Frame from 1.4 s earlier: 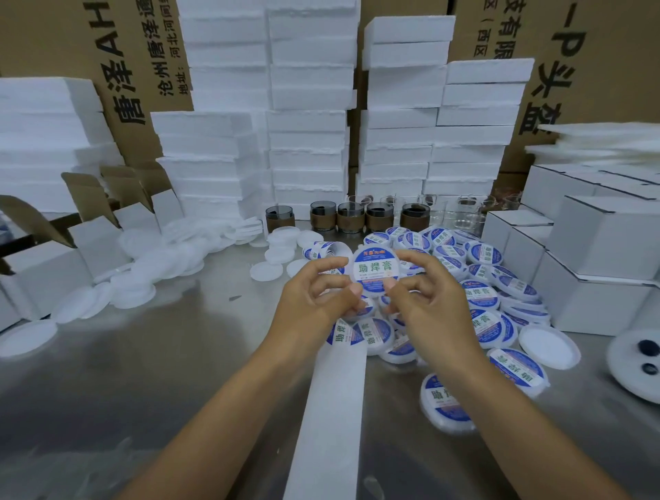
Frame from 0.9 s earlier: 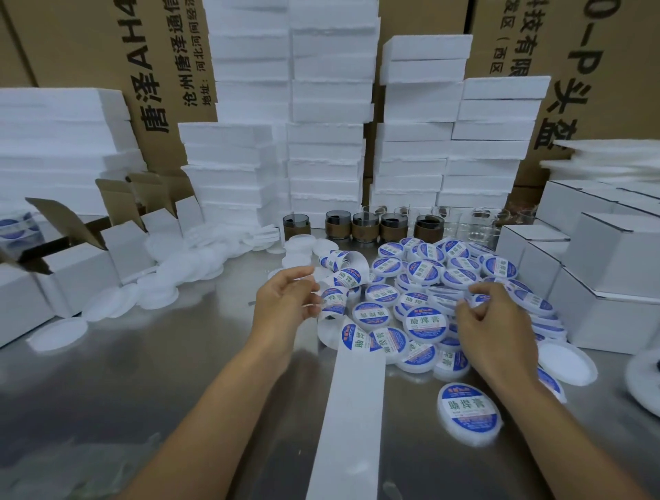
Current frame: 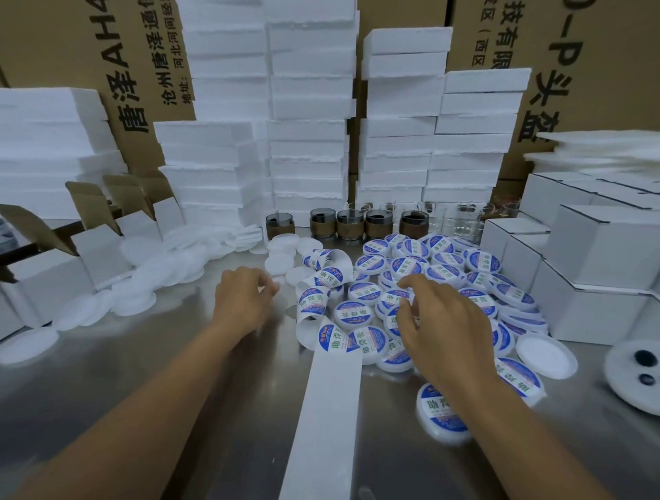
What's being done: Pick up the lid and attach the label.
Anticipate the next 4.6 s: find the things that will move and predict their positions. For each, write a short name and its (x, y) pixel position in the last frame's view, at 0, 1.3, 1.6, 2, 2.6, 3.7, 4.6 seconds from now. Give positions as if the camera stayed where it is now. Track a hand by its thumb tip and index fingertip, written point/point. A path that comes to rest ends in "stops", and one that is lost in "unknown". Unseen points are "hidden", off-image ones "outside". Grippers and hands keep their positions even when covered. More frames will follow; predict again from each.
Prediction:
round white plastic lid: (280, 294) (302, 307) (292, 303) (299, 320) (306, 320) (306, 318) (330, 318)
round blue and white label: (334, 339) (331, 342) (336, 345) (359, 317) (355, 318) (345, 335) (333, 320)
long white label backing strip: (327, 418) (323, 432) (324, 433) (351, 426) (345, 432) (332, 435) (326, 450)
left hand: (274, 277)/(271, 290) (309, 276)/(321, 276) (302, 273)/(311, 268) (319, 290)/(327, 289) (340, 302)/(345, 310) (338, 291)/(341, 312) (308, 257)/(350, 283)
right hand: (405, 308)/(403, 289) (331, 337)/(337, 313) (328, 345)/(335, 319) (353, 319)/(353, 296) (341, 321)/(349, 295) (352, 318)/(353, 325) (339, 315)/(349, 314)

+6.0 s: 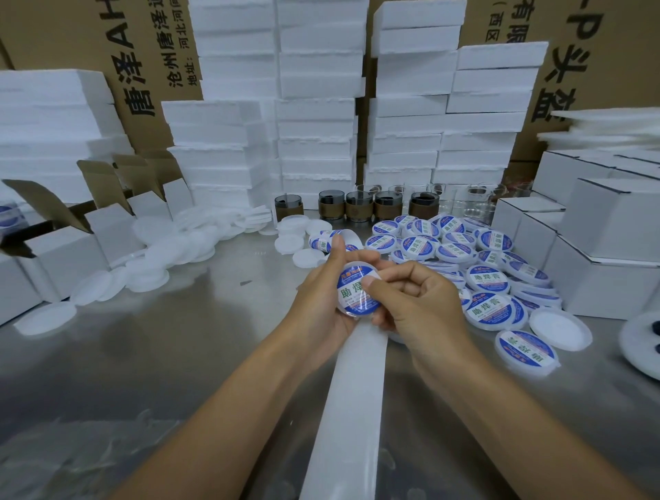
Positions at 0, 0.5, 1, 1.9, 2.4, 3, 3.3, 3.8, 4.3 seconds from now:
round white plastic lid: (358, 289) (360, 290) (362, 290) (359, 289) (379, 273) (375, 268) (376, 264) (369, 260) (448, 263)
round blue and white label: (358, 289) (360, 290) (362, 290) (359, 290) (379, 273) (375, 268) (376, 265) (369, 260) (448, 261)
left hand: (343, 236)/(382, 260) (374, 264)/(387, 258) (377, 270)/(392, 251) (366, 255)/(389, 243) (390, 278)/(387, 262) (369, 263)/(377, 255) (379, 275)/(379, 254) (372, 269)/(369, 248) (302, 253)/(307, 240)
right hand: (360, 277)/(373, 280) (360, 274)/(375, 279) (364, 278)/(378, 280) (367, 264)/(363, 281) (390, 248)/(385, 276) (377, 260)/(384, 246) (383, 261)/(386, 244) (376, 268)/(383, 234) (454, 261)/(468, 237)

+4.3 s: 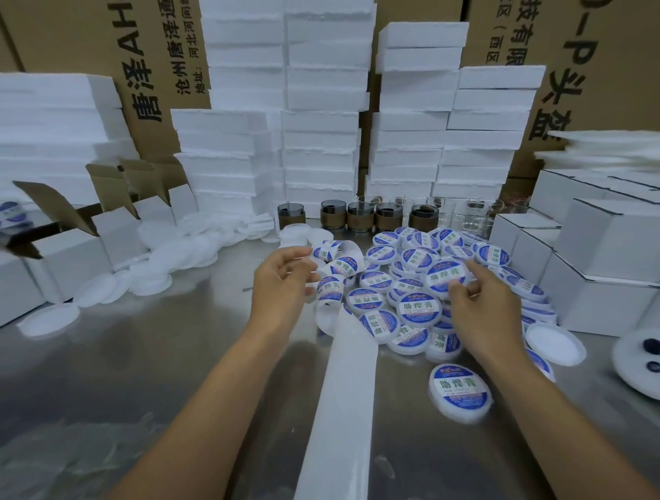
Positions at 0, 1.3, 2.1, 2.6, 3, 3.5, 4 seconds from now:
round white plastic lid: (448, 276) (435, 279) (446, 287) (452, 292) stops
round white plastic lid: hidden (301, 262) (361, 282) (326, 275) (299, 266) (298, 269) (316, 286)
round blue and white label: (448, 274) (435, 278) (446, 286) (452, 291) stops
round blue and white label: (330, 290) (330, 290) (330, 290) (330, 290) (330, 290) (362, 303) (377, 292)
long white label backing strip: (342, 407) (342, 407) (342, 407) (342, 407) (345, 407) (375, 429) (379, 390)
left hand: (306, 262)/(312, 250) (302, 260)/(289, 247) (363, 288)/(372, 250) (330, 249)/(345, 246) (298, 240)/(305, 231) (302, 242)/(309, 232) (328, 256)/(338, 260)
right hand: (453, 275)/(467, 252) (431, 278)/(429, 265) (394, 278)/(374, 272) (370, 278)/(374, 280) (347, 301)/(321, 313) (329, 327)/(345, 319) (381, 276)/(364, 282)

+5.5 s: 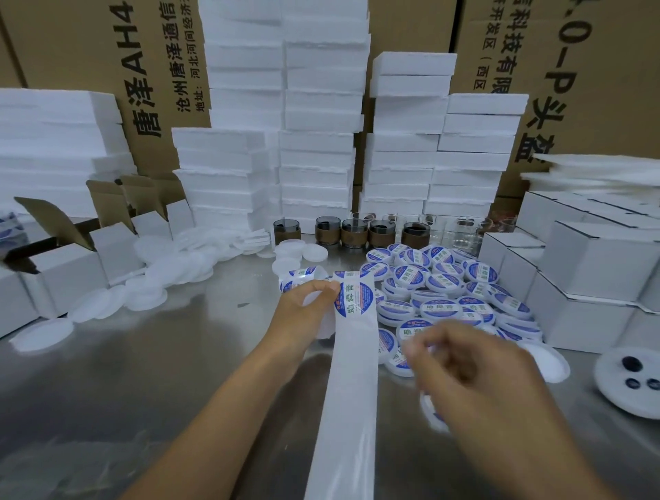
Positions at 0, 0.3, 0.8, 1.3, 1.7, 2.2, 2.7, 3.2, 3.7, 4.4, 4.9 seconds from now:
round white plastic lid: hidden (328, 319) (331, 321) (326, 321) (322, 317) (309, 294) (346, 306) (351, 309) (354, 312) (355, 312) (355, 306)
round blue and white label: hidden (363, 314) (369, 317) (358, 328) (386, 310) (402, 278) (353, 304) (352, 308) (354, 312) (355, 312) (355, 306)
long white label backing strip: hidden (352, 407) (359, 410) (348, 414) (347, 405) (346, 429) stops

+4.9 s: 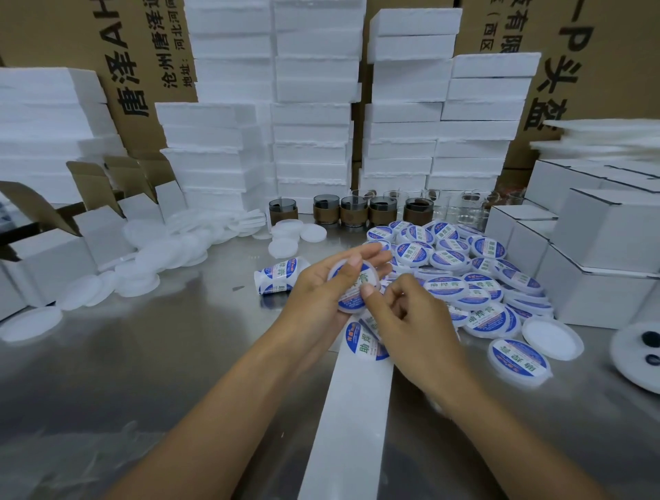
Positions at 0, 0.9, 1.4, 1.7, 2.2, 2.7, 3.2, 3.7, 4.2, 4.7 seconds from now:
round white plastic lid: (353, 286) (378, 270) (373, 271) (372, 271) (406, 259) (427, 287) hidden hidden hidden hidden
round white plastic lid: (283, 247) (283, 247) (283, 247) (283, 247) (283, 247) (283, 247) (286, 237) (302, 213) (378, 270) (358, 286)
round blue and white label: (353, 286) (378, 270) (373, 271) (372, 271) (406, 257) (427, 285) hidden hidden hidden hidden
left hand: (363, 258)/(383, 248) (380, 279)/(381, 267) (383, 286)/(377, 263) (372, 277)/(371, 260) (350, 260)/(359, 250) (281, 214)/(289, 204) (294, 241)/(277, 238) (315, 223)/(292, 201) (401, 295)/(371, 248) (376, 260)/(388, 263)
right hand: (363, 283)/(380, 304) (389, 262)/(390, 266) (386, 264)/(384, 270) (383, 273)/(388, 265) (421, 258)/(424, 246) (442, 269)/(449, 256) (411, 273)/(414, 258) (412, 290)/(418, 280) (387, 262)/(388, 257) (365, 276)/(363, 272)

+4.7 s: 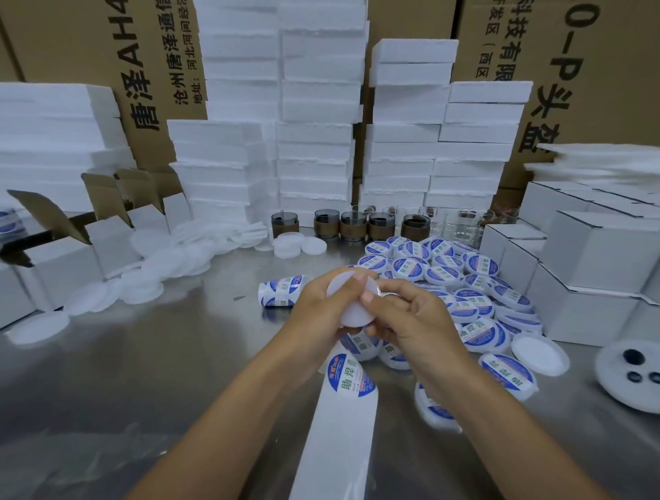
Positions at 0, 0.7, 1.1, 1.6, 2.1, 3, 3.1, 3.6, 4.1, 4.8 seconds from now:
round white plastic lid: (353, 299) (319, 289) (314, 293) (332, 321) (330, 316) (331, 316) (326, 314) (318, 302) stops
round blue and white label: (350, 375) (338, 376) (378, 314) (377, 313) (372, 318) (370, 320) (361, 319) (366, 316) (388, 299) (397, 286)
long white label backing strip: (338, 433) (326, 439) (348, 413) (353, 415) (353, 417) (354, 418) (346, 418) (346, 414) (352, 407) (346, 414)
left hand: (370, 275)/(382, 278) (319, 264)/(330, 267) (323, 268)/(335, 256) (356, 284)/(363, 298) (356, 287)/(362, 298) (357, 289)/(361, 297) (349, 285)/(355, 293) (340, 284)/(344, 291) (349, 292)/(347, 297) (315, 254)/(329, 267)
right hand: (359, 290)/(358, 286) (315, 379)/(332, 338) (360, 311)/(372, 294) (363, 312)/(367, 289) (357, 317)/(363, 300) (365, 314)/(368, 306) (365, 310)/(363, 305) (377, 310)/(375, 309) (403, 288)/(399, 291) (398, 282)/(403, 283)

